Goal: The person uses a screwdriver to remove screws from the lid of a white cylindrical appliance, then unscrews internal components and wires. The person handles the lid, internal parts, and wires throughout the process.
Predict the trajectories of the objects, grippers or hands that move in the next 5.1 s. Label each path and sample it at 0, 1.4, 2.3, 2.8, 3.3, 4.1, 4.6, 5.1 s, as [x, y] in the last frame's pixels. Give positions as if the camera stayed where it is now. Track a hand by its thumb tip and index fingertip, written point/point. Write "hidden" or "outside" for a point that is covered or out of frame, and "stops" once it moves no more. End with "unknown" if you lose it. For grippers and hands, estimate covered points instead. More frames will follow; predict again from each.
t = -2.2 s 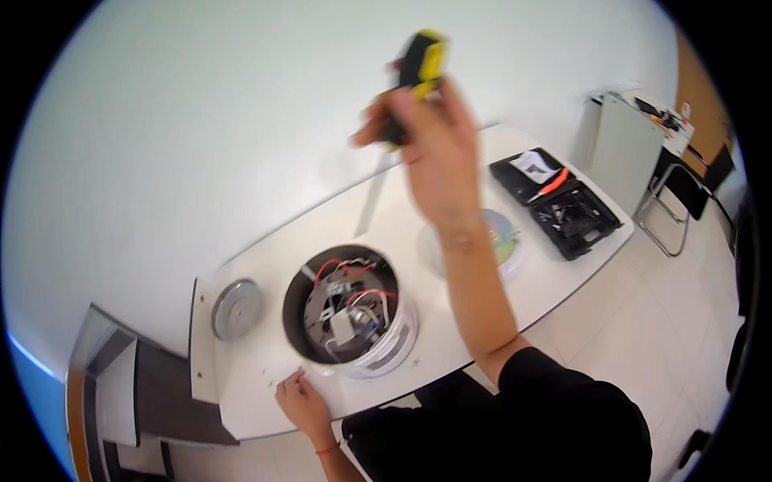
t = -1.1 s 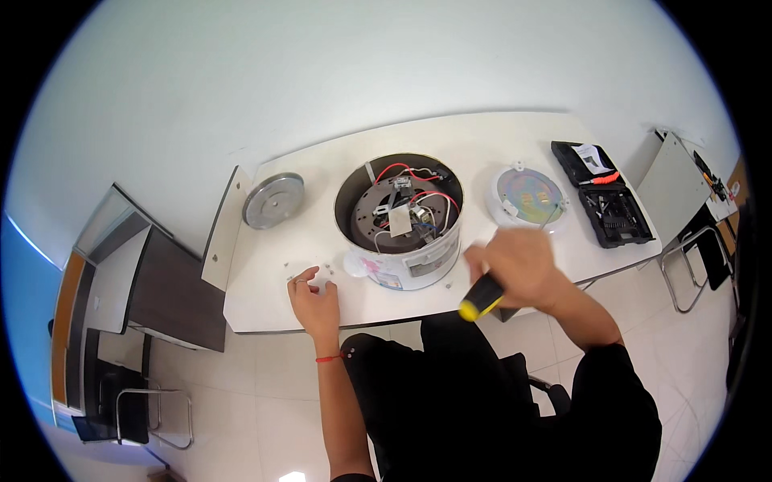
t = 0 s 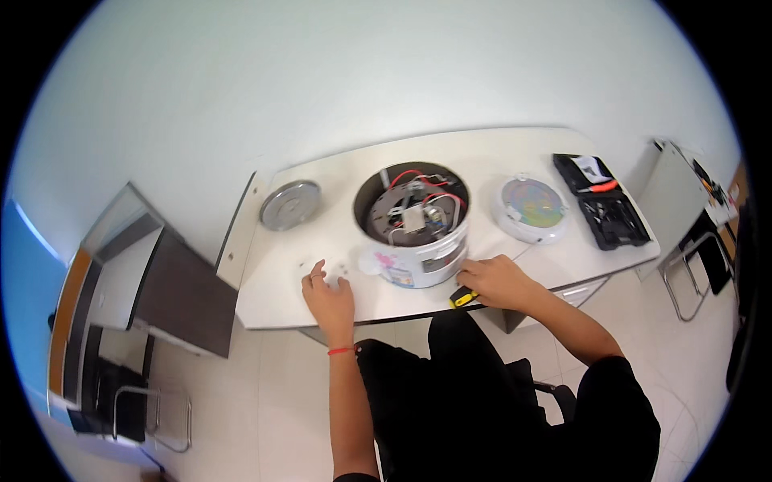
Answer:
black and yellow screwdriver: [475, 290] [453, 294] [457, 306] [475, 274] [534, 245] [483, 265] [574, 169] [565, 188]
left hand: [338, 281]/[323, 264] [339, 280]/[335, 278] [442, 290]/[441, 282] [463, 273]/[468, 263] [522, 245]/[528, 250] [486, 270]/[483, 250] [492, 275]/[496, 264] [496, 253]/[492, 246]
right hand: [476, 290]/[470, 282] [457, 296]/[455, 289] [460, 306]/[457, 289] [478, 285]/[472, 264] [529, 254]/[537, 252] [494, 258]/[493, 252] [573, 177]/[575, 171] [556, 198]/[569, 193]

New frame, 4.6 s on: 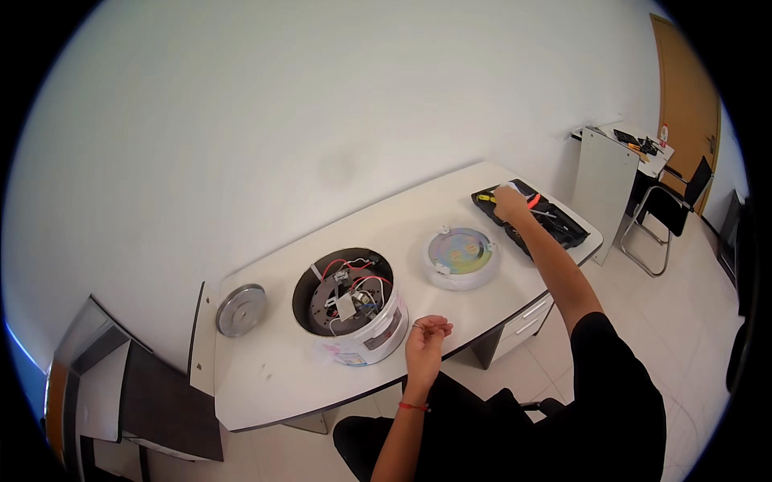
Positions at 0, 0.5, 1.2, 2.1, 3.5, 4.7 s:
black and yellow screwdriver: [497, 200] [493, 221] [487, 228] [427, 168] [370, 249] [369, 248]
round white cover with iridescent metal plate: [461, 253] [461, 253] [473, 243] [385, 205] [332, 291] [325, 287]
left hand: [440, 329]/[441, 319] [441, 307]/[436, 302] [431, 264]/[426, 277] [329, 216]/[318, 239] [293, 298]/[289, 313] [295, 301]/[290, 317]
right hand: [498, 208]/[498, 201] [487, 234]/[498, 224] [478, 242]/[495, 242] [414, 187]/[431, 187] [367, 264]/[389, 263] [365, 263]/[390, 262]

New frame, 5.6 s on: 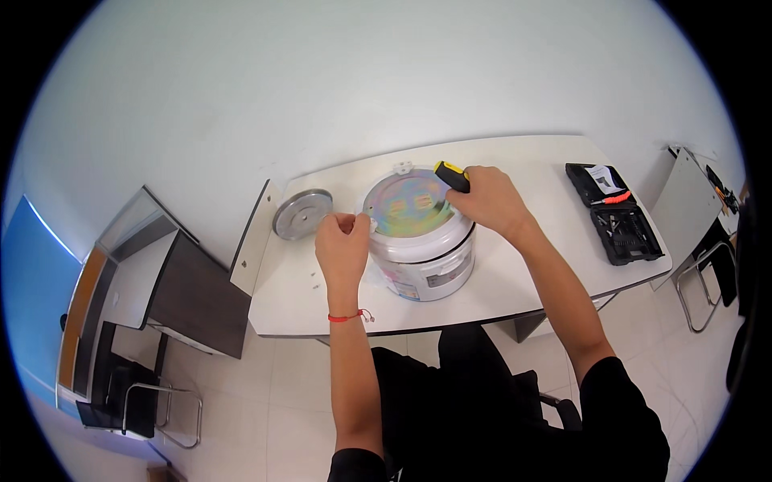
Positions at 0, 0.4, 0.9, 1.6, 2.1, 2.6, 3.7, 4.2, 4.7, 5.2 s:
black and yellow screwdriver: [457, 181] [459, 184] [464, 184] [467, 155] [458, 123] [399, 131] [367, 141] [372, 130] [376, 120] [377, 128]
left hand: [361, 215]/[353, 223] [366, 217]/[356, 223] [365, 220]/[355, 208] [395, 235]/[384, 226] [406, 233]/[391, 231] [415, 232]/[394, 229] [408, 227]/[390, 224] [410, 225]/[389, 220] stops
right hand: [452, 193]/[472, 198] [454, 196]/[473, 199] [457, 195]/[472, 198] [456, 158]/[466, 157] [465, 77]/[445, 87] [383, 93]/[379, 109] [366, 71]/[338, 82] [366, 67]/[339, 78] [372, 62]/[342, 67] [372, 63]/[345, 64]

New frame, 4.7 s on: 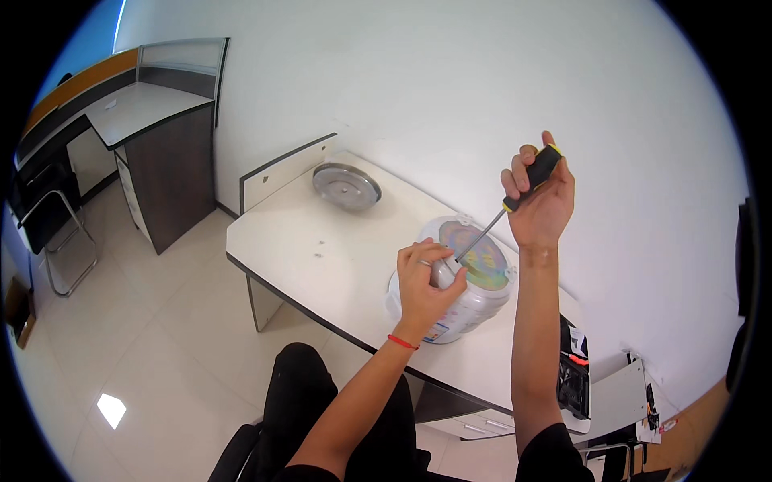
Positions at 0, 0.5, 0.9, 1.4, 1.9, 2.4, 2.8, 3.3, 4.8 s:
right hand: [563, 156]/[542, 137] [566, 158]/[549, 139] [564, 154]/[544, 135] [565, 154]/[550, 136] [563, 160]/[551, 134] [561, 155]/[549, 133] [568, 161]/[549, 138] [562, 161]/[549, 137] [582, 163]/[572, 135]

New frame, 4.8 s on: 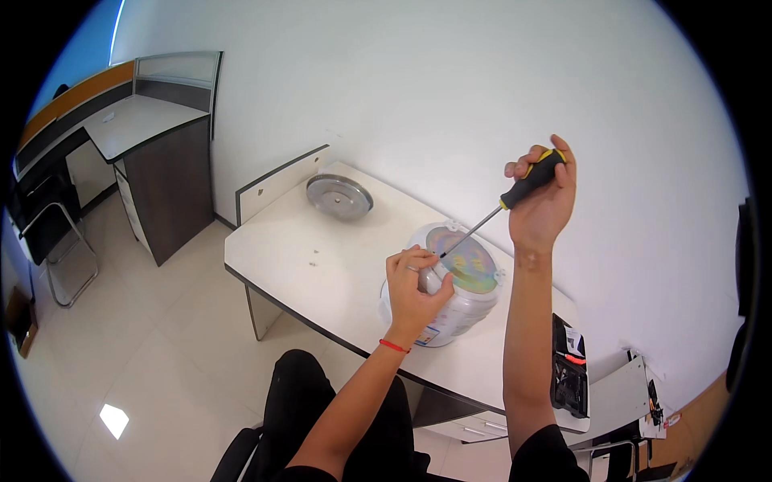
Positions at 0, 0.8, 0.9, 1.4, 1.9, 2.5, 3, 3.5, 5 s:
black and yellow screwdriver: [519, 193] [562, 248] [560, 254] [588, 280] [509, 296] [587, 382] [541, 424] [537, 400] [542, 225]
round white cover with iridescent metal plate: [461, 259] [471, 259] [471, 259] [471, 259] [465, 261] [559, 329] [521, 381] [522, 359] [529, 349]
left hand: [446, 277]/[437, 260] [463, 284]/[464, 262] [471, 287]/[473, 269] [394, 247]/[399, 261] [421, 239]/[411, 238] [532, 332]/[523, 293] [493, 374]/[493, 358] [501, 345]/[498, 334] [339, 276]/[342, 273]
right hand: [563, 165]/[553, 138] [602, 243]/[601, 224] [601, 248]/[600, 229] [589, 256]/[592, 246] [489, 310]/[494, 267] [559, 393]/[586, 339] [518, 427]/[547, 394] [521, 401]/[540, 379] [570, 220]/[555, 194]

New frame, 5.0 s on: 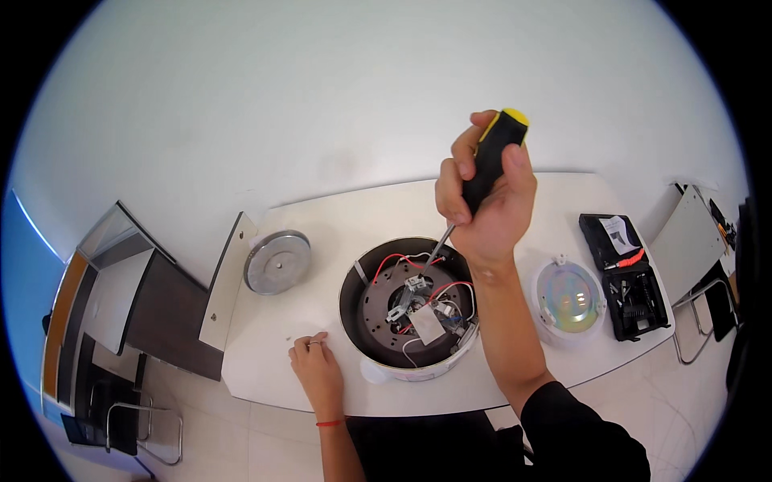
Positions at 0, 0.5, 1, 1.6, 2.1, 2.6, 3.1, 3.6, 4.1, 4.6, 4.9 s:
black and yellow screwdriver: [479, 187] [481, 188] [479, 190] [413, 201] [428, 185] [424, 198] [425, 198] [428, 192] [436, 192] [424, 201] [411, 205]
left hand: [322, 345]/[325, 337] [321, 345]/[319, 335] [316, 348]/[303, 332] [410, 297]/[417, 277] stops
right hand: [523, 147]/[470, 117] [520, 147]/[471, 124] [511, 151]/[467, 123] [426, 151]/[382, 133] [444, 127]/[396, 113] [433, 100]/[407, 116] [437, 107]/[408, 125] [452, 111]/[420, 125] [461, 105]/[413, 122] [441, 130]/[402, 101] [440, 140]/[378, 113]

